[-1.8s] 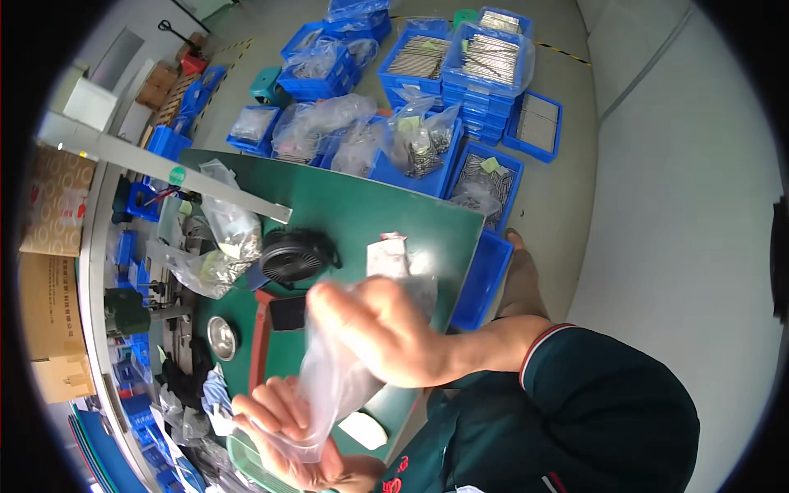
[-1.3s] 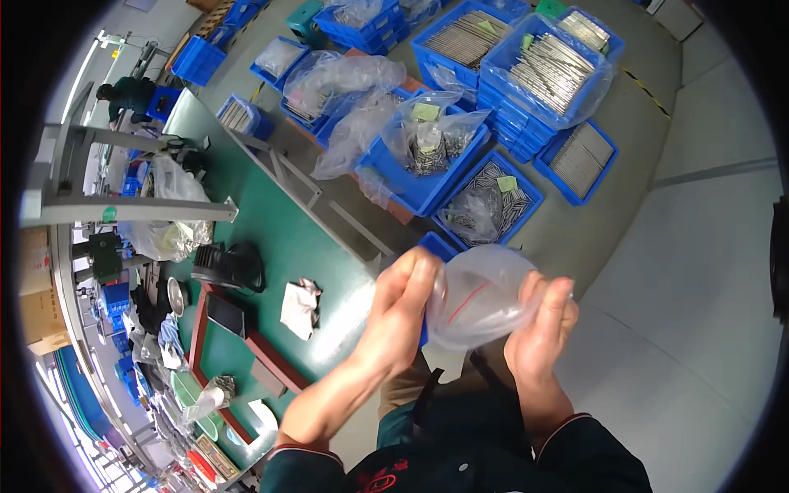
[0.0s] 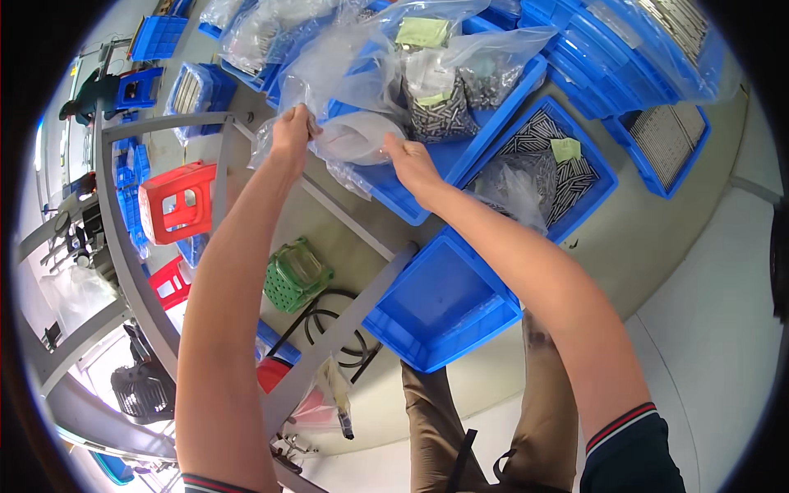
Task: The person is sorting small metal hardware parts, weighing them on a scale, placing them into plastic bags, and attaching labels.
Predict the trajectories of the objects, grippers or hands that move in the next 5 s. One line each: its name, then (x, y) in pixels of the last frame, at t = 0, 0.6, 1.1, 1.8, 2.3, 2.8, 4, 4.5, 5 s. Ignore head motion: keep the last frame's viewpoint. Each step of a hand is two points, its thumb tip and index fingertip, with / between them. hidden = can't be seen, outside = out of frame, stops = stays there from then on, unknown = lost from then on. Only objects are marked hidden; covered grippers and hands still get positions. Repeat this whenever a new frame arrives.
clear bag of metal parts: (200, 455) (200, 455) (200, 455) (200, 455) (198, 455) outside outside outside outside
left hand: (303, 106)/(311, 119) (286, 112)/(297, 116) (292, 249)/(307, 203) outside (190, 462)/(189, 457) outside outside outside outside
right hand: (380, 136)/(376, 158) (364, 147)/(362, 150) (507, 327)/(503, 327) outside (193, 463)/(195, 463) outside outside outside outside

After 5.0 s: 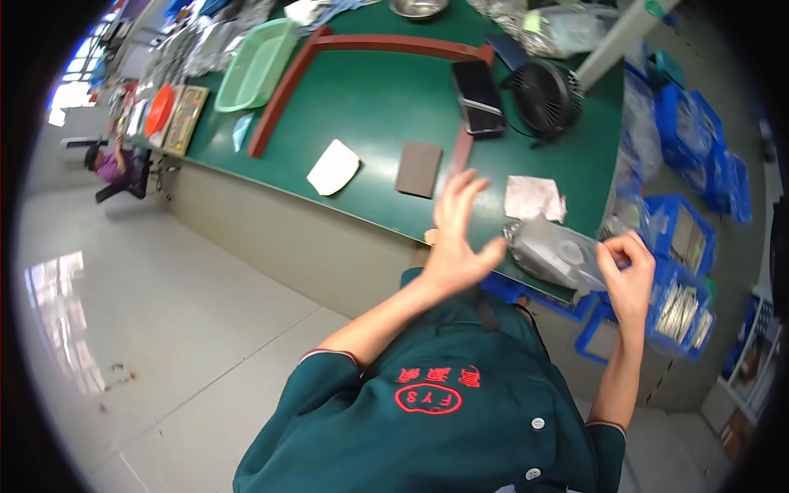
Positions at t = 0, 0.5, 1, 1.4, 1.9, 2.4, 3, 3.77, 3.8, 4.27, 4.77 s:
clear bag of metal parts: (555, 255) (557, 263) (557, 263) (557, 263) (553, 263) (533, 262) (539, 247) (540, 244) (540, 243) (543, 257) (561, 251)
pale yellow paper label: (333, 168) (338, 166) (572, 233) (624, 291) (577, 257) (568, 254) (559, 250) (558, 256) (557, 255) hidden hidden
left hand: (493, 243)/(482, 183) (323, 183)/(302, 169) (523, 213)/(525, 198) (550, 262)/(568, 247) (532, 246)/(544, 247) (534, 260)/(550, 262) (516, 236)/(524, 208) (528, 229)/(529, 224) (529, 230)/(530, 225) (530, 225)/(533, 222) (519, 217)/(520, 216)
right hand: (601, 249)/(606, 254) (631, 266)/(642, 242) (629, 317)/(656, 287) (658, 327)/(667, 326) (612, 292)/(616, 292) (561, 248)/(564, 252) (570, 234)/(570, 236) (554, 273)/(590, 223) (548, 277)/(589, 220) (550, 246)/(560, 238) (527, 236)/(538, 238)

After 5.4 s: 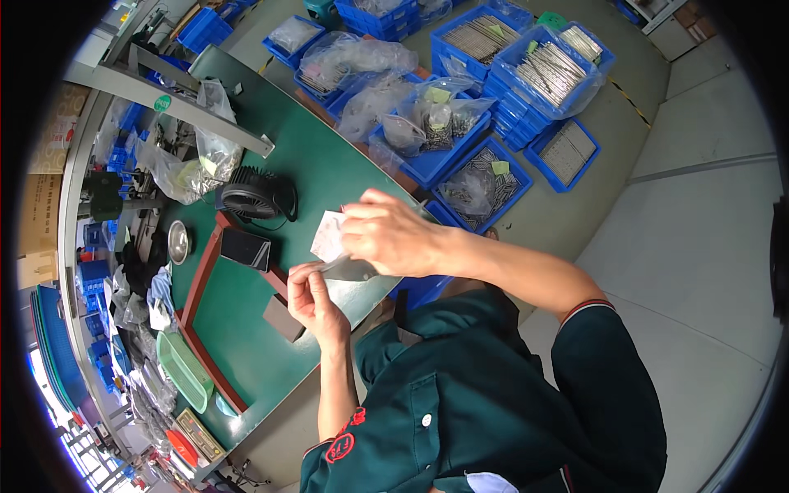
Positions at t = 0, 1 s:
clear bag of metal parts: (355, 265) (443, 148)
left hand: (315, 269)/(318, 270) (373, 289)/(349, 284)
right hand: (357, 252)/(361, 249) (455, 144)/(457, 141)

